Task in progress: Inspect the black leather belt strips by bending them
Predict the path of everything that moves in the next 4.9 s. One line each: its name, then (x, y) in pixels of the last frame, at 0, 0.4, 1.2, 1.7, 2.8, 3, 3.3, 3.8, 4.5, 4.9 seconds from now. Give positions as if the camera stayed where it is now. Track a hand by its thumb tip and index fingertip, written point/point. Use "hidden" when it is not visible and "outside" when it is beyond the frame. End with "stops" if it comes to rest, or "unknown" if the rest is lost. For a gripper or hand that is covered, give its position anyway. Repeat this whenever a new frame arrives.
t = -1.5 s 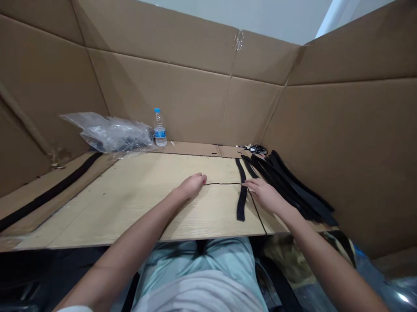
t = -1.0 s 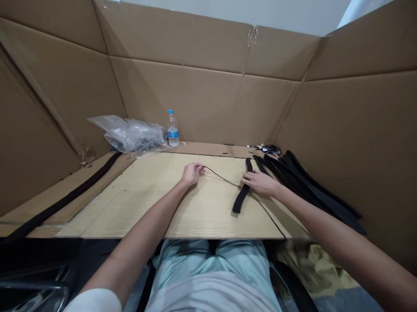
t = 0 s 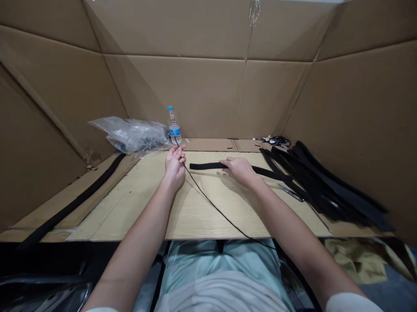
thin black cord: (215, 206) (227, 215) (230, 216) (228, 214) (223, 209) (212, 203) (215, 213) (240, 198) (235, 209) (227, 214)
left hand: (183, 150)/(179, 149) (215, 167)/(215, 166) (216, 167)/(215, 170) (215, 168)/(214, 171) (206, 164)/(207, 166) (191, 154)/(190, 155) (216, 179)/(212, 177) (224, 171)/(222, 162) (223, 167)/(220, 169) (215, 171)/(216, 176)

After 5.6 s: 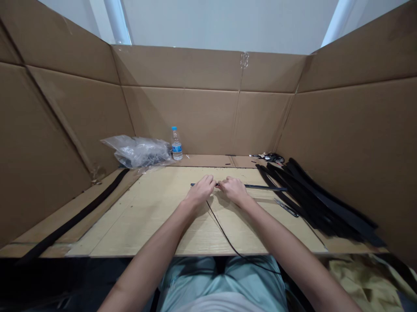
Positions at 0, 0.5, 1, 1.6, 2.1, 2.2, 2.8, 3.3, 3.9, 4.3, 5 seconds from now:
black leather belt strip: (236, 185) (233, 186) (231, 185) (231, 181) (222, 182) (220, 184) (220, 184) (222, 186) (227, 178) (233, 182) (233, 188)
thin black cord: (222, 229) (222, 227) (220, 227) (199, 217) (237, 214) (240, 218) (237, 221) (232, 226) (230, 226) (228, 226) (226, 225)
left hand: (212, 188)/(213, 189) (211, 185)/(213, 187) (210, 182)/(212, 184) (192, 176)/(190, 176) (221, 186)/(219, 180) (219, 187)/(216, 182) (219, 190)/(217, 188) (220, 186)/(213, 183) (218, 184)/(218, 187) (215, 185)/(215, 184) (214, 184)/(213, 186)
right hand: (217, 187)/(221, 188) (216, 189)/(218, 189) (215, 190)/(216, 186) (220, 184)/(219, 182) (219, 185)/(216, 182) (219, 186)/(214, 184) (223, 187)/(216, 186) (219, 190)/(218, 187) (221, 180)/(224, 179) (218, 181)/(221, 181) (219, 186)/(218, 189)

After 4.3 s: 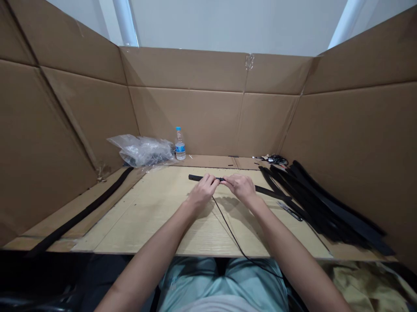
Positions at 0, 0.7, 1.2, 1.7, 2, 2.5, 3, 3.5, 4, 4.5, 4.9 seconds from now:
black leather belt strip: (236, 183) (236, 189) (235, 189) (235, 189) (235, 189) (235, 189) (236, 187) (228, 183) (221, 184) (222, 186) (222, 177)
thin black cord: (230, 228) (228, 227) (227, 228) (227, 228) (227, 228) (225, 227) (217, 226) (208, 231) (235, 225) (234, 225) (229, 224)
left hand: (218, 186)/(218, 185) (216, 185)/(215, 187) (215, 183)/(215, 187) (213, 182)/(214, 186) (213, 182)/(213, 185) (212, 182)/(213, 185) (208, 184)/(208, 186) (217, 193)/(216, 186) (218, 187)/(217, 181) (215, 186)/(215, 183) (215, 183)/(215, 177)
right hand: (221, 182)/(223, 182) (221, 187)/(221, 190) (220, 189)/(219, 189) (220, 189)/(220, 189) (220, 189)/(220, 190) (219, 191)/(215, 183) (221, 190)/(216, 187) (222, 184)/(218, 180) (222, 187)/(217, 183) (223, 189)/(219, 186) (221, 181)/(220, 179)

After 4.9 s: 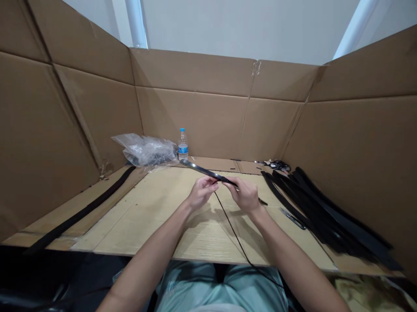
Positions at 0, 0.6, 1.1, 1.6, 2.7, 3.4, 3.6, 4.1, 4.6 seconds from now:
black leather belt strip: (226, 180) (226, 181) (229, 184) (233, 189) (237, 191) (237, 192) (241, 202) (248, 204) (243, 205)
thin black cord: (233, 229) (230, 226) (228, 227) (233, 231) (235, 233) (235, 232) (233, 234) (230, 235) (236, 247)
left hand: (220, 186)/(219, 181) (216, 176)/(211, 181) (216, 177)/(213, 180) (217, 181)/(216, 184) (224, 187)/(218, 192) (225, 185)/(218, 190) (224, 182)/(216, 190) (224, 186)/(214, 190) (225, 195)/(218, 203)
right hand: (225, 185)/(225, 182) (217, 174)/(220, 179) (216, 181)/(217, 170) (222, 187)/(217, 176) (226, 191)/(225, 184) (224, 184)/(223, 183) (224, 182)/(222, 183) (230, 180)/(229, 182) (228, 197)/(232, 203)

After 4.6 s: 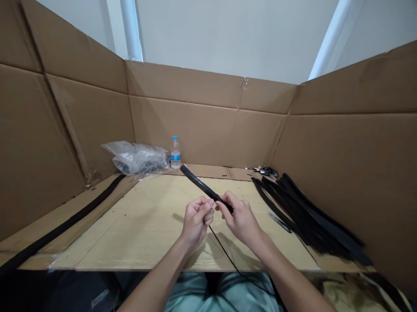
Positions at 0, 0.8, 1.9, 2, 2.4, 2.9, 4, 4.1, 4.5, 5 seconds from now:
black leather belt strip: (232, 211) (224, 249) (225, 251) (223, 251) (226, 256) (226, 255) (225, 265) (225, 266) (223, 259) (228, 261)
thin black cord: (225, 251) (211, 257) (210, 260) (209, 260) (209, 261) (212, 265) (207, 272) (207, 273) (209, 267) (209, 272)
left hand: (215, 201)/(209, 209) (211, 220)/(198, 228) (211, 224)/(200, 231) (212, 229)/(201, 230) (216, 237)/(201, 234) (217, 235)/(202, 239) (220, 258)/(201, 248) (219, 254)/(199, 249) (219, 250)/(203, 240) (222, 253)/(212, 248)
right hand: (218, 203)/(222, 209) (211, 235)/(217, 206) (219, 243)/(214, 227) (218, 246)/(215, 226) (214, 253)/(221, 244) (227, 249)/(222, 252) (213, 275)/(230, 271) (217, 267)/(230, 269) (222, 256)/(218, 244) (218, 268)/(233, 263)

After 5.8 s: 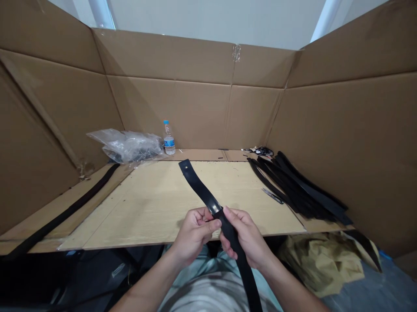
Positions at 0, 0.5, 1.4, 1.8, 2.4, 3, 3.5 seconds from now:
black leather belt strip: (229, 231) (228, 231) (227, 227) (219, 227) (221, 235) (218, 234) (223, 231)
left hand: (223, 221)/(207, 225) (219, 217)/(205, 223) (216, 216)/(201, 215) (221, 228)/(210, 220) (214, 221)/(200, 220) (215, 228)/(208, 220) (216, 218)/(204, 219)
right hand: (225, 206)/(219, 224) (220, 212)/(228, 225) (223, 216)/(226, 223) (212, 238)/(218, 234) (218, 227)/(224, 235) (209, 239)/(213, 237) (220, 212)/(222, 227)

